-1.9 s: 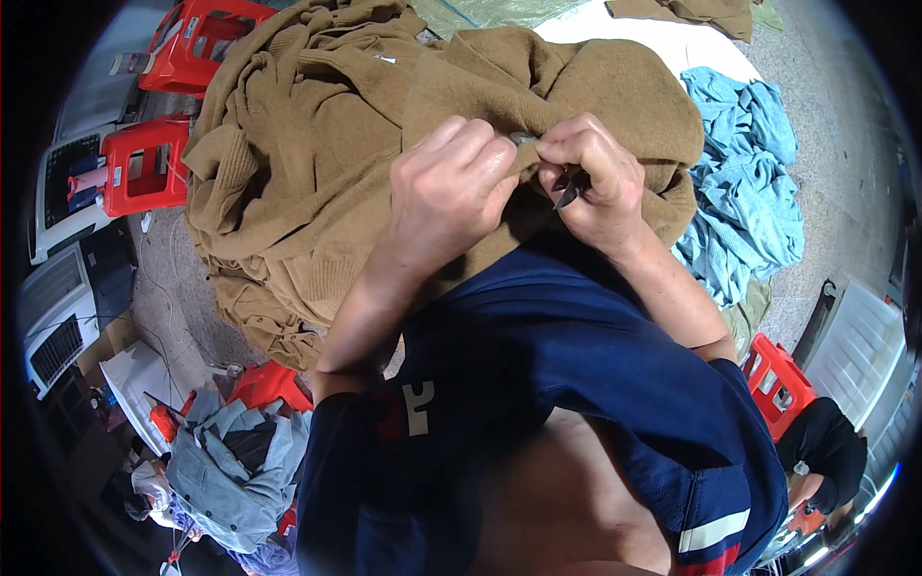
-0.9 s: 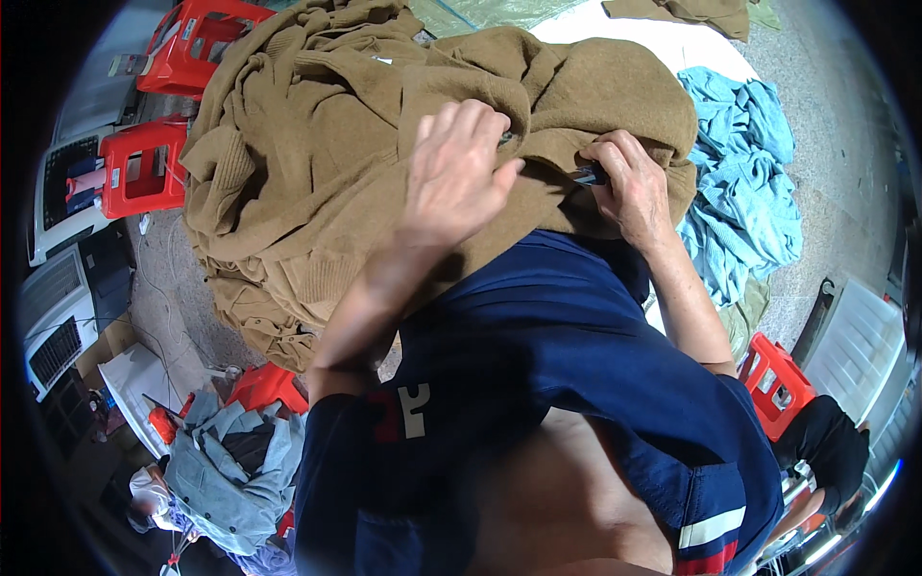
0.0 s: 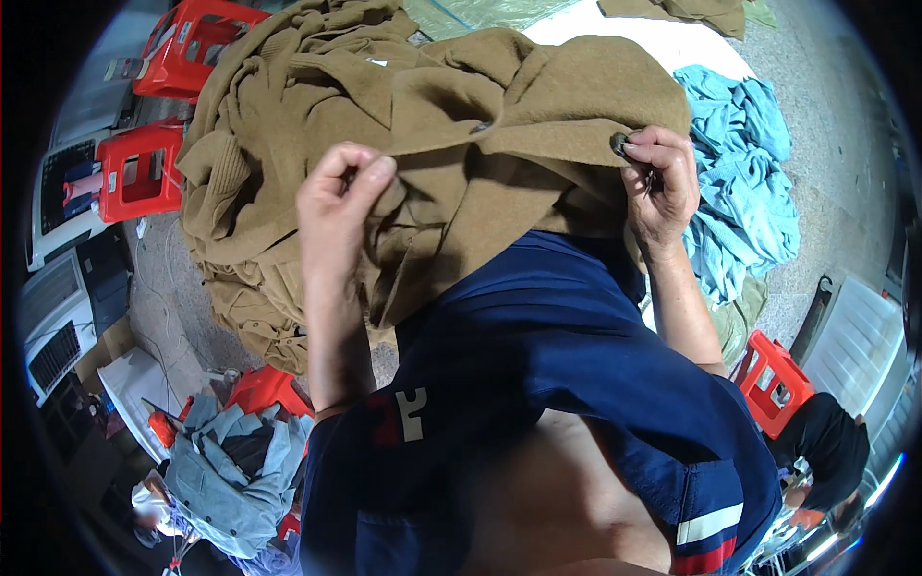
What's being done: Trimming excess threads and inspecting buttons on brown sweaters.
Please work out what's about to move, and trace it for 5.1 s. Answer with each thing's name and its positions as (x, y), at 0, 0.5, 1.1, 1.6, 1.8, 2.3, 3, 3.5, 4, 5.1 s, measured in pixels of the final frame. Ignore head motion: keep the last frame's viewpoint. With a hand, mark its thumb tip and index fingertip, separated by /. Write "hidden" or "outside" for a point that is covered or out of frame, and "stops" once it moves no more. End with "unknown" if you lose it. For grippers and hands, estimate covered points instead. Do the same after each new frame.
brown knit cardigan: (526, 130) (527, 134) (511, 103) (505, 101) (500, 104) (502, 111) (501, 106) (495, 99) (499, 104) (480, 106)
black thread snips: (651, 179) (649, 183) (522, 227) (513, 184) (514, 184) (518, 222) (521, 190) (525, 176) (527, 184) hidden
left hand: (386, 164)/(378, 167) (370, 223)/(352, 205) (462, 158)/(457, 152) (463, 203)/(450, 171) (455, 192)/(450, 171) (442, 168)/(446, 166) (469, 209)/(450, 178) (459, 200)/(460, 184) (461, 197)/(466, 183) (419, 164)/(420, 138)
right hand: (626, 158)/(632, 149) (611, 157)/(621, 154) (492, 191)/(500, 187) (474, 191)/(464, 161) (480, 194)/(464, 175) (481, 188)/(498, 189) (490, 193)/(485, 174) (492, 183)/(493, 159) (495, 182)/(504, 174) (484, 200)/(436, 170)

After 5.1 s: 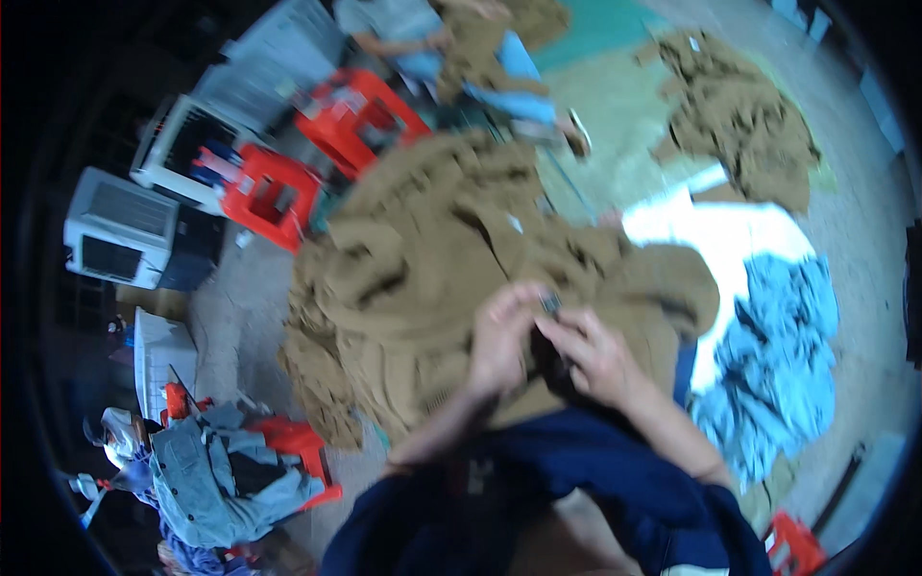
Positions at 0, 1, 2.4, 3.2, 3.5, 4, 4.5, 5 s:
brown knit cardigan: (591, 281) (606, 274) (562, 320) (573, 291) (576, 270) (581, 281) (580, 273) (575, 286)
black thread snips: hidden (586, 307) (713, 277) (568, 376) (576, 356) (587, 344) (592, 342) (569, 373)
left hand: (536, 311)/(543, 292) (549, 319)/(556, 296) (476, 324)/(476, 321) (540, 334)/(538, 318) (544, 353)/(537, 320) (550, 353)/(540, 322) (531, 323)/(535, 317) (531, 326)/(532, 315)
right hand: (575, 351)/(552, 318) (592, 319)/(598, 307) (692, 276)/(689, 260) (556, 349)/(556, 339) (557, 338)/(550, 311) (563, 345)/(576, 337) (569, 333)/(559, 313) (554, 349)/(555, 339)

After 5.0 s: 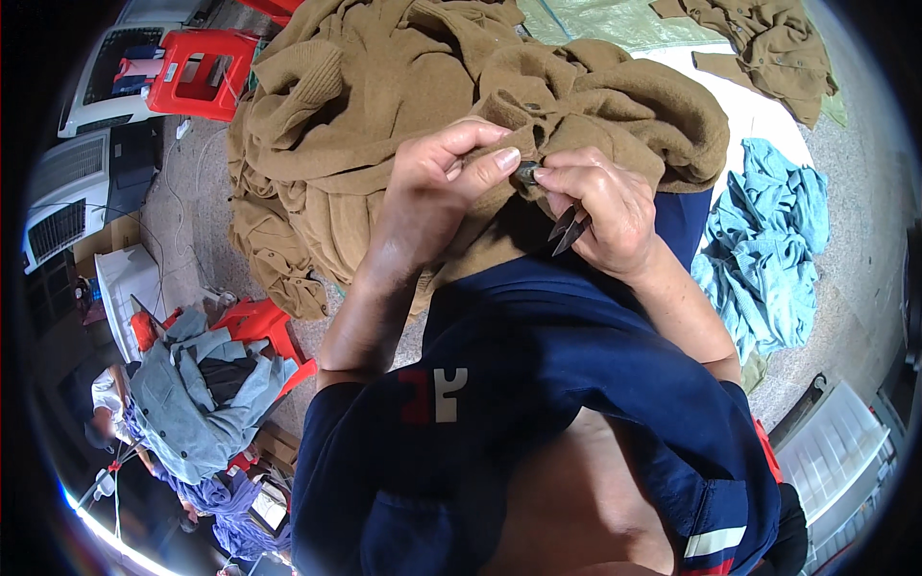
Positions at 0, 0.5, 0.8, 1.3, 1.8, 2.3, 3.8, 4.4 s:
brown knit cardigan: (579, 112) (580, 103) (583, 98) (588, 97) (556, 140) (565, 152) (691, 135) (767, 182)
black thread snips: (568, 229) (561, 220) (537, 194) (573, 182) (600, 173) (606, 191) (551, 166) hidden
left hand: (514, 160)/(514, 146) (527, 201)/(518, 164) (515, 190)/(513, 164) (518, 189)/(503, 176) (447, 159)/(433, 152) (380, 221)/(360, 207) (516, 174)/(500, 161) (506, 131)/(515, 131)
right hand: (545, 193)/(550, 180) (533, 189)/(537, 165) (534, 180)/(540, 160) (552, 177)/(564, 164) (582, 187)/(587, 169) (594, 203)/(597, 178) (525, 166)/(538, 153) (536, 145)/(536, 109)

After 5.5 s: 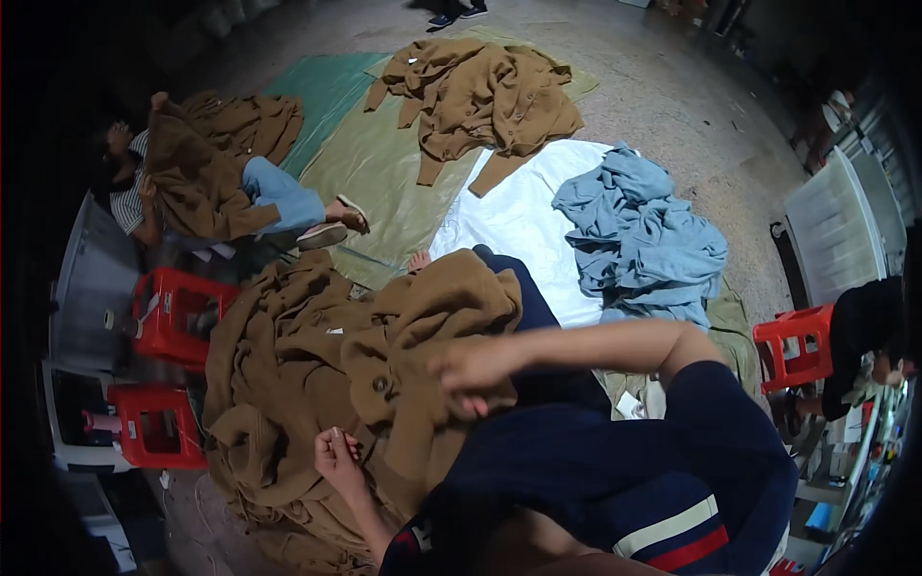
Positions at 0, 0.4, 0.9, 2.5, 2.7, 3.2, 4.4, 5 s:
brown knit cardigan: (432, 338) (386, 190) (445, 187) stops
brown knit cardigan: (288, 389) (288, 389) (288, 389) (293, 449) (306, 444) (361, 544) (418, 370) (393, 380)
left hand: (333, 429)/(342, 435) (325, 457)/(331, 458) (298, 451)/(264, 447) (270, 467)/(250, 436) (269, 466)/(259, 438) (450, 454)/(382, 435) (416, 400)/(405, 383) (355, 407)/(335, 382)
right hand: (443, 385)/(442, 393) (200, 251)/(227, 282) (415, 177)/(411, 184) (389, 377)/(382, 362) (384, 348)/(398, 347) (446, 415)/(401, 371) (450, 274)/(436, 267) (485, 349)/(474, 336)

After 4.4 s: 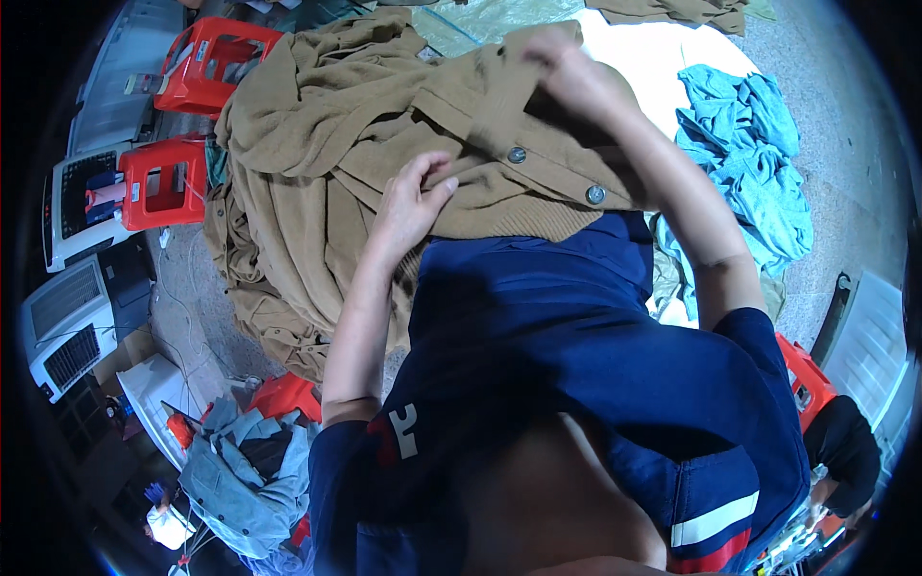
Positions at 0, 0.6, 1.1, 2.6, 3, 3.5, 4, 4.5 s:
brown knit cardigan: (475, 144) (463, 148) (477, 138) (512, 143) (505, 139) (452, 141) (519, 129) (502, 129)
black thread snips: hidden hidden (852, 180) (685, 91) (686, 94) (647, 126) (592, 171) (521, 230)
left hand: (456, 179)/(451, 156) (381, 163)/(369, 127) (297, 151)/(293, 122) (440, 162)/(438, 157) (415, 149)/(414, 142) (230, 95)/(221, 96) (483, 165)/(479, 151) (485, 210)/(472, 181)
right hand: (556, 65)/(543, 51) (558, 160)/(553, 139) (824, 153)/(834, 134) (656, 94)/(642, 76) (668, 96)/(649, 78) (664, 48)/(662, 34) (553, 219)/(536, 202) (502, 212)/(494, 198)

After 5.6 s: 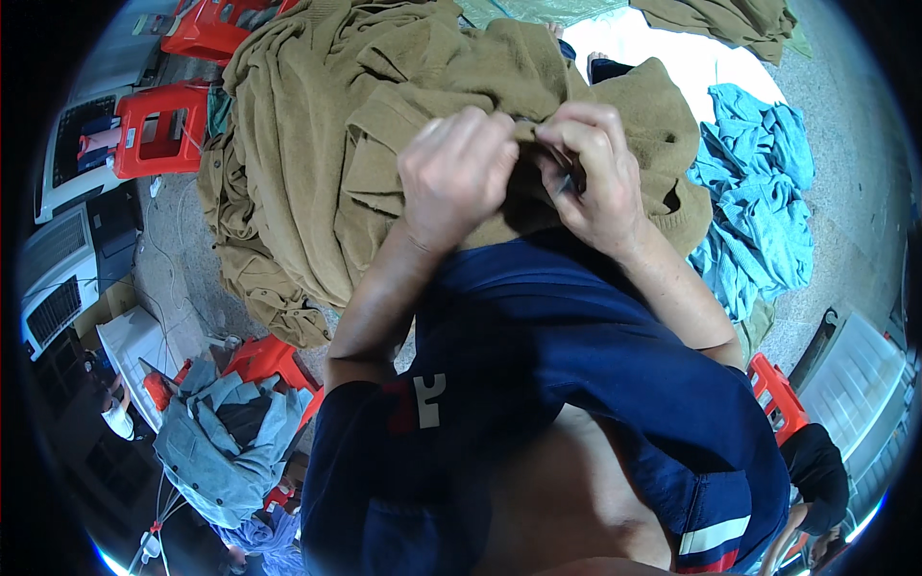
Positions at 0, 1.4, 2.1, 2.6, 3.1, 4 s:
brown knit cardigan: (533, 101) (539, 95) (535, 99) (538, 131) (538, 123) (543, 131)
black thread snips: (569, 174) (567, 189) (572, 150) (650, 183) (572, 186) (588, 182)
left hand: (505, 144)/(498, 135) (541, 185)/(529, 149) (512, 139)/(492, 145) (477, 177)/(482, 171) (490, 191)/(491, 182) (519, 206)/(526, 201)
right hand: (555, 168)/(559, 152) (533, 171)/(544, 150) (566, 155)/(566, 135) (634, 189)/(628, 167) (561, 178)/(544, 162) (540, 180)/(551, 193)

